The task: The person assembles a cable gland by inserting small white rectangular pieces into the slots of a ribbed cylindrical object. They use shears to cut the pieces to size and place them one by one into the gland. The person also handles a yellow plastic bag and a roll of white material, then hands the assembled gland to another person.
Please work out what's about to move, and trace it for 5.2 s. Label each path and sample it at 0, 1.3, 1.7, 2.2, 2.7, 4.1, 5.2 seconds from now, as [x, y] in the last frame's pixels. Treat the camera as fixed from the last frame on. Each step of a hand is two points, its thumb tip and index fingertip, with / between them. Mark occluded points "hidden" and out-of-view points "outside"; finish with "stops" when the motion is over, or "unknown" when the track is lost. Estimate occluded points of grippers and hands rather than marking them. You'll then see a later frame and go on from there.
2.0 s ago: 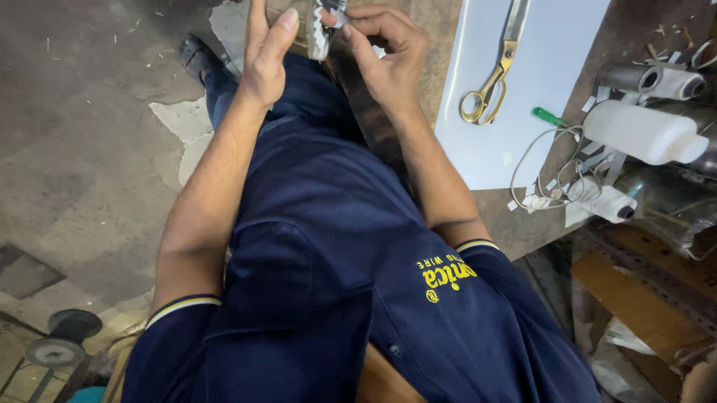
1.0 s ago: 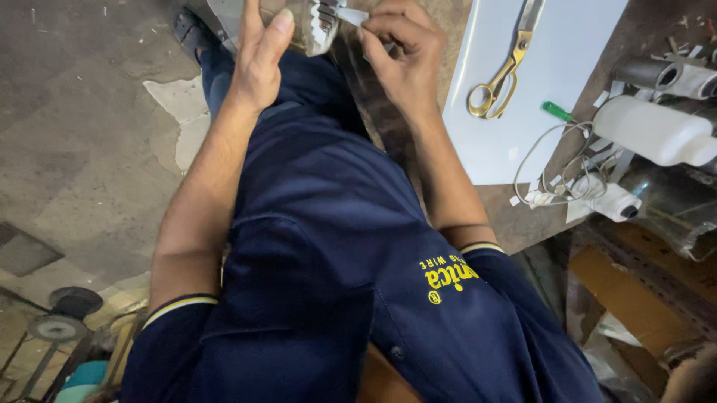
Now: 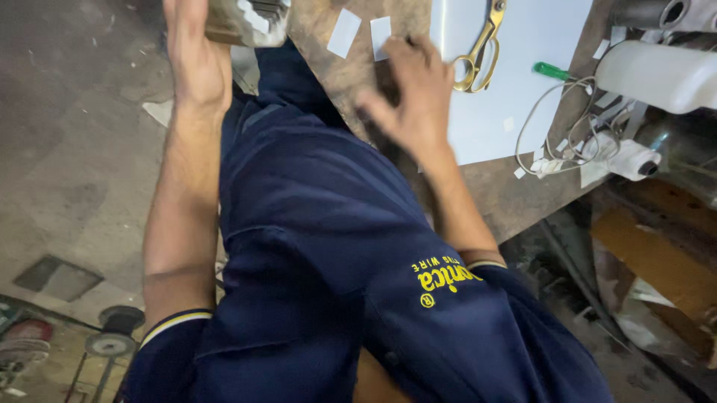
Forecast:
slotted metal core: [247, 20] [277, 39] [277, 39] [276, 39] [268, 37] [274, 15] outside
small white insert strip: [381, 37] [316, 30] [319, 33] [304, 22] [295, 19] hidden hidden
small white rectangular piece: [344, 34] [344, 34] [344, 34] [344, 34] [344, 34] [344, 34] [411, 112]
left hand: [196, 1]/outside [243, 27]/outside [237, 33]/outside [246, 26]/outside [246, 37]/[221, 2] outside outside
right hand: [361, 92]/[389, 48] [327, 31]/[331, 34] [331, 31]/[339, 38] [316, 24]/[322, 38] [309, 34]/[312, 30] [330, 83]/[330, 26] [387, 105]/[383, 88]

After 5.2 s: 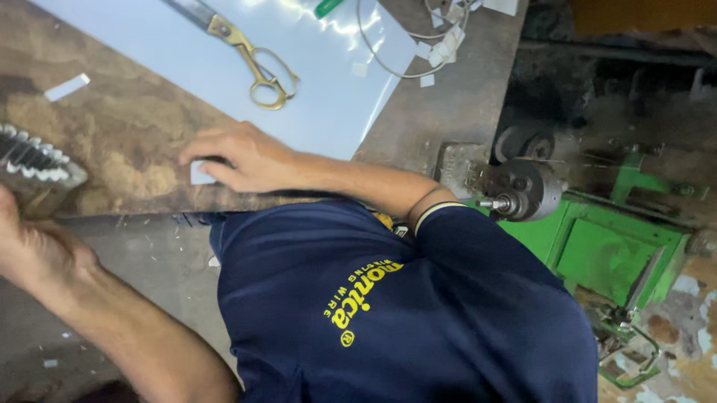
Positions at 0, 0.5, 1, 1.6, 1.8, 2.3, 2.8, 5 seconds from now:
slotted metal core: [36, 170] outside stops
small white rectangular piece: [203, 172] [83, 211] outside hidden hidden hidden hidden hidden
left hand: [6, 189]/outside [120, 180]/[112, 173] [65, 259]/[65, 243] outside outside outside outside unknown
right hand: [203, 169]/[185, 161] [120, 146]/[111, 147] outside outside outside outside outside outside

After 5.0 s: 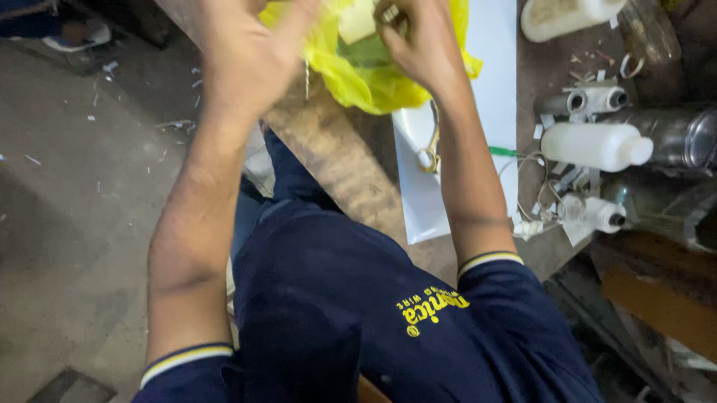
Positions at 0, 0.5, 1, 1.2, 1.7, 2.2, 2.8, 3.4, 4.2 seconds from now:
yellow plastic bag: [375, 56] [388, 44] [409, 37] [388, 54] [388, 54] [388, 54] hidden hidden hidden
small white rectangular piece: hidden [275, 122] [312, 139] [347, 126] [355, 127] [340, 123] [349, 125] [358, 132] [352, 116]
larger white rectangular piece: [358, 20] [378, 10] [396, 1] [398, 77] [380, 124] [385, 106] [381, 116] [381, 126] [376, 113]
right hand: [379, 20]/[384, 13] [361, 17]/[370, 5] [427, 8]/[438, 8] [415, 88]/[422, 53] [390, 125]/[398, 88] [403, 111]/[414, 81] [397, 120]/[407, 91] [415, 110]/[429, 77] [451, 170]/[434, 187]

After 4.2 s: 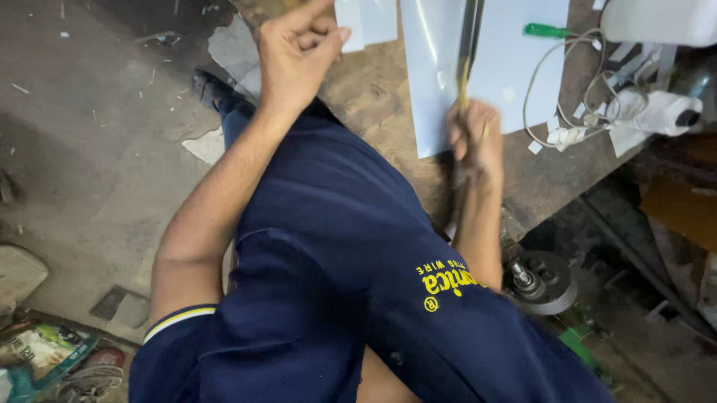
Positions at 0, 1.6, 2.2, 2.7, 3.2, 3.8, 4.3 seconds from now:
brass-handled shears: [465, 73] [419, 100] [422, 107] [397, 140] [389, 138] stops
small white rectangular piece: [350, 25] [368, 52] hidden hidden hidden hidden hidden
larger white rectangular piece: [379, 20] [375, 50] [347, 30] [333, 32] [342, 44] hidden hidden
left hand: [342, 31]/outside [366, 46]/[337, 63] [327, 42]/[343, 25] [336, 16]/[347, 3] [351, 53]/[346, 48] stops
right hand: [473, 101]/[449, 121] [403, 130]/[409, 145] [427, 143]/[420, 156] [453, 166]/[409, 177] [443, 161]/[402, 174] [439, 160]/[403, 174] [432, 161]/[403, 172]

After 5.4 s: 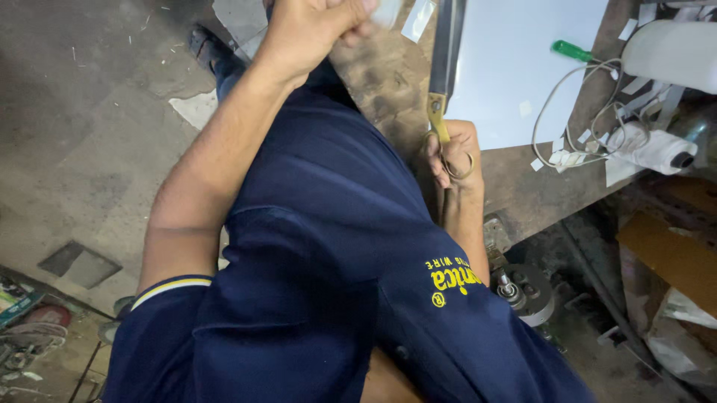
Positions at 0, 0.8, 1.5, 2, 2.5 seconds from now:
brass-handled shears: [437, 105] [411, 126] [402, 122] [401, 124] [462, 76]
larger white rectangular piece: [385, 11] [365, 29] hidden hidden [368, 23]
left hand: [369, 1]/[373, 7] [370, 12]/[371, 13] [375, 38]/[379, 36] [376, 39]/[376, 43] [364, 20]/[372, 22]
right hand: [460, 143]/[432, 153] [467, 152]/[417, 164] [453, 150]/[410, 162] [416, 164]/[412, 166] [439, 121]/[450, 118]

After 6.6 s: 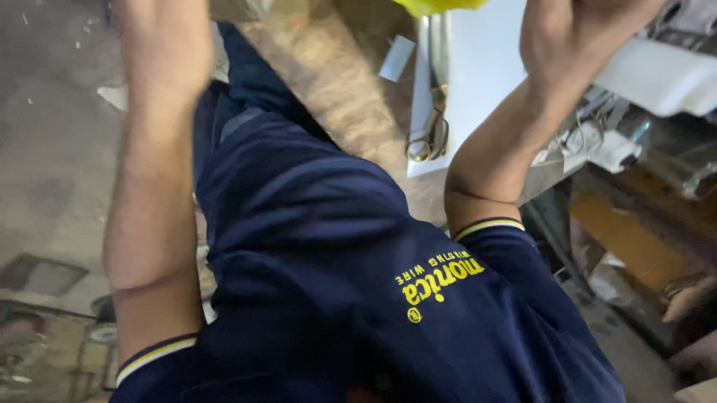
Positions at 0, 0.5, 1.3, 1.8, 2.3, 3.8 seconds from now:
brass-handled shears: [438, 98] [438, 98] [438, 98] [438, 98] [438, 98] [423, 118]
larger white rectangular piece: hidden hidden [384, 40] [371, 34] [413, 49] hidden

